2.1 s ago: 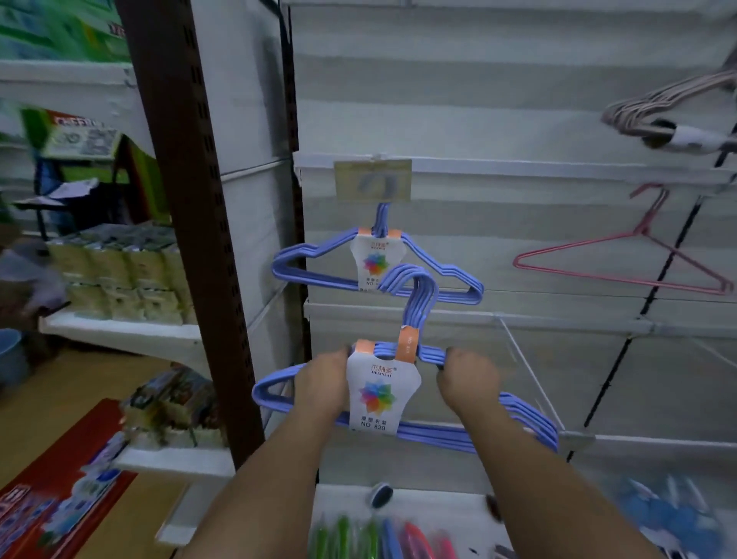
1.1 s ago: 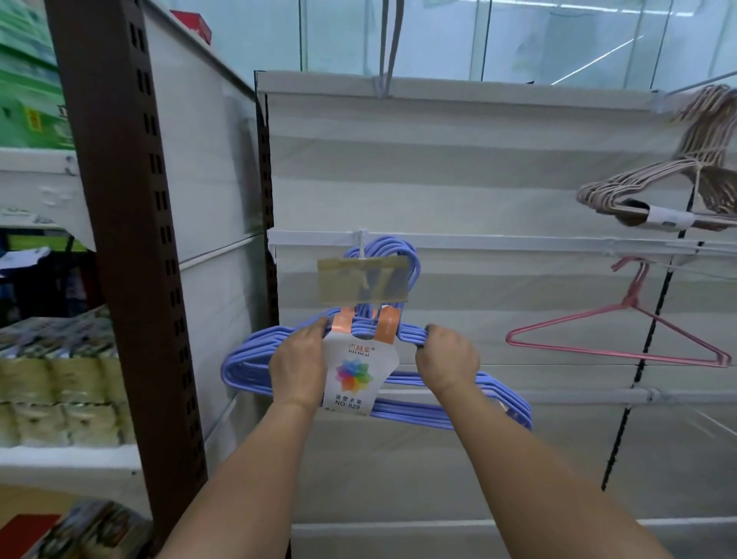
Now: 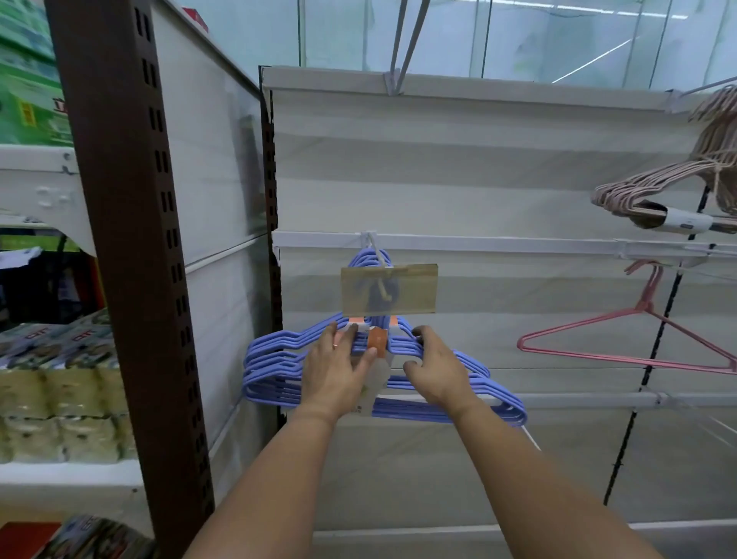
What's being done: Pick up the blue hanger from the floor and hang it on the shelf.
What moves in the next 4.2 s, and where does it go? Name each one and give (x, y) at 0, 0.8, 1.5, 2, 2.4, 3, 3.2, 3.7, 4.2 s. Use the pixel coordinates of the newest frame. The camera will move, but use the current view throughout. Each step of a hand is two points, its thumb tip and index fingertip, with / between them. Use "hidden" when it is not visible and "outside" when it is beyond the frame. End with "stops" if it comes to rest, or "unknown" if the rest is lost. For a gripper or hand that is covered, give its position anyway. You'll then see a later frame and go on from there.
periwinkle blue hanger bundle: (368, 378) (371, 368) (362, 374) (341, 378) (341, 378) hidden hidden hidden hidden
left hand: (373, 346)/(352, 321) (368, 336)/(351, 323) (364, 365)/(348, 333) (541, 528)/(512, 478) outside unknown
right hand: (407, 360)/(412, 335) (405, 339)/(415, 326) (435, 373)/(453, 358) outside outside unknown

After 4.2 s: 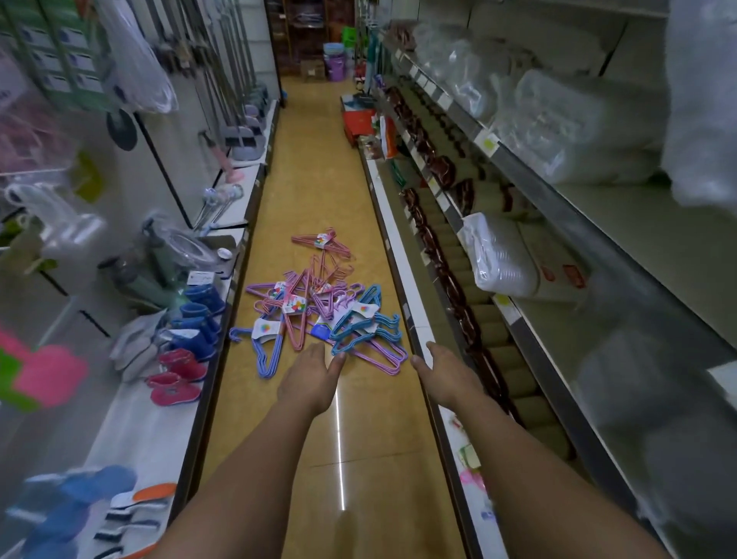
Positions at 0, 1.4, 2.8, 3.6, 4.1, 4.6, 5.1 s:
sky blue hanger bundle with pink-topped label: (362, 317) (362, 317) (366, 315) (365, 304) (359, 290) (345, 247) (311, 219)
left hand: (343, 350)/(325, 345) (350, 235)/(340, 237) (353, 331)/(344, 308) (359, 311)/(351, 311) (343, 277)/(335, 267) (321, 225)/(323, 219) (280, 192)/(282, 187)
right hand: (413, 352)/(424, 341) (383, 235)/(392, 237) (363, 317)/(370, 316) (360, 305)/(372, 310) (368, 278)/(371, 274) (350, 220)/(349, 213) (324, 182)/(320, 180)

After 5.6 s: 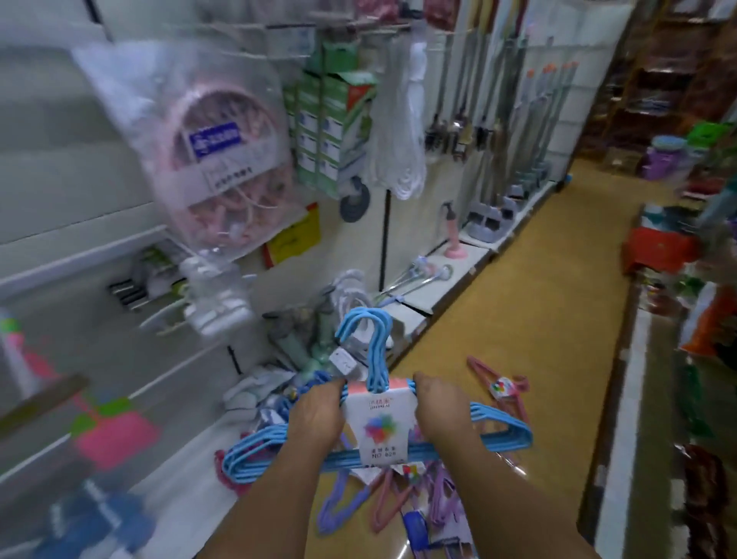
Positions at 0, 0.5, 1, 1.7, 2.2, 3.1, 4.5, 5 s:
sky blue hanger bundle with pink-topped label: (380, 426) (222, 503) outside outside hidden hidden outside outside
left hand: (340, 402)/(347, 380) (143, 501)/(156, 465) outside unknown
right hand: (426, 396)/(418, 383) (269, 442)/(259, 422) outside outside unknown

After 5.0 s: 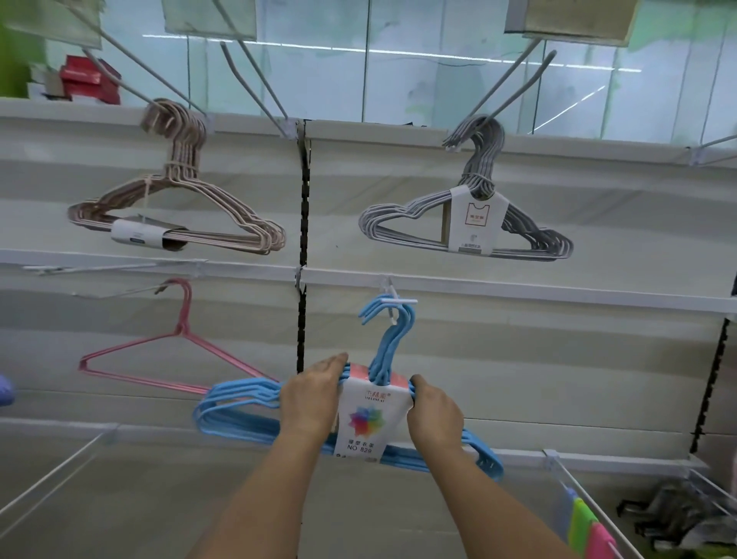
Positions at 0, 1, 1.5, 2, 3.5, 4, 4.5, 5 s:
sky blue hanger bundle with pink-topped label: (366, 420) (390, 418) (388, 415) (389, 422) hidden hidden hidden hidden
left hand: (330, 371)/(341, 336) (379, 377)/(360, 359) (372, 380)/(353, 355) (414, 469)/(384, 433) unknown
right hand: (426, 398)/(411, 387) (416, 401)/(430, 371) (425, 398)/(439, 399) (486, 486)/(494, 493) unknown

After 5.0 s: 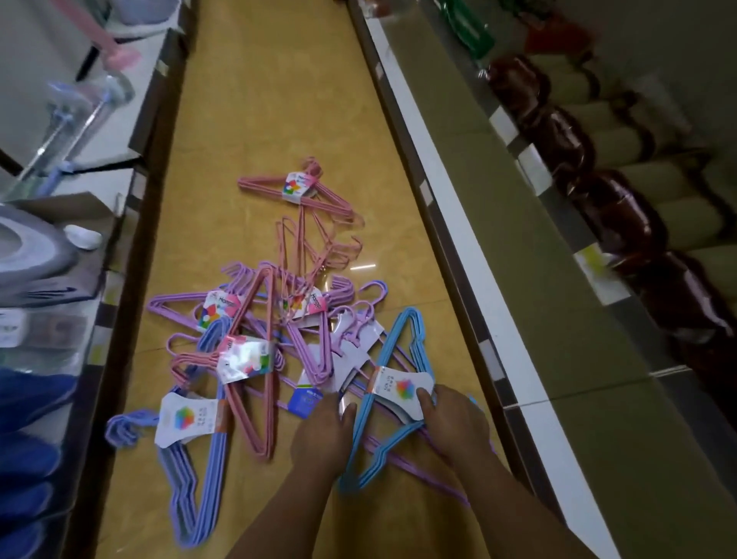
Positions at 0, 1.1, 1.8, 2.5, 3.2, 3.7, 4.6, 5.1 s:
sky blue hanger bundle with orange-topped label: (400, 392) (403, 389) (389, 343) (298, 321) hidden hidden hidden hidden
left hand: (350, 401)/(341, 395) (371, 414)/(369, 411) (351, 378)/(345, 357) (159, 276)/(197, 222) unknown
right hand: (419, 381)/(429, 394) (413, 407)/(414, 415) (412, 362)/(423, 357) (387, 224)/(340, 200) unknown

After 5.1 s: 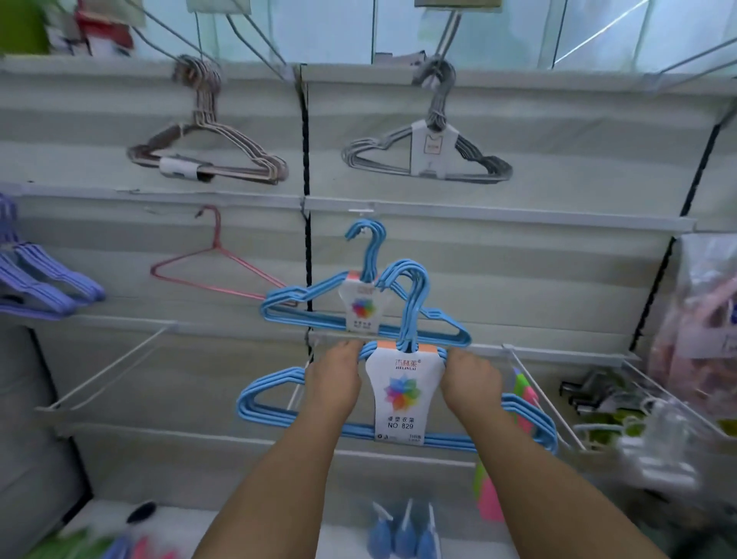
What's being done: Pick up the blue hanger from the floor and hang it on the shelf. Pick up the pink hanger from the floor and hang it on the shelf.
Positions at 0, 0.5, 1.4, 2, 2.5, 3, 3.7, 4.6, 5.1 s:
sky blue hanger bundle with orange-topped label: (402, 392) (387, 319) (353, 320) (364, 317) (364, 313) (363, 315) (348, 316) hidden hidden
left hand: (343, 360)/(360, 348) (350, 288)/(358, 267) (317, 294)/(324, 268) (358, 289)/(347, 272) (358, 284)/(347, 271) (357, 286)/(344, 271) (393, 359)/(385, 328) outside outside
right hand: (459, 362)/(454, 357) (440, 300)/(435, 298) (400, 303)/(397, 295) (377, 287)/(395, 269) (379, 282)/(391, 277) (375, 290)/(401, 284) (444, 381)/(468, 373) outside outside

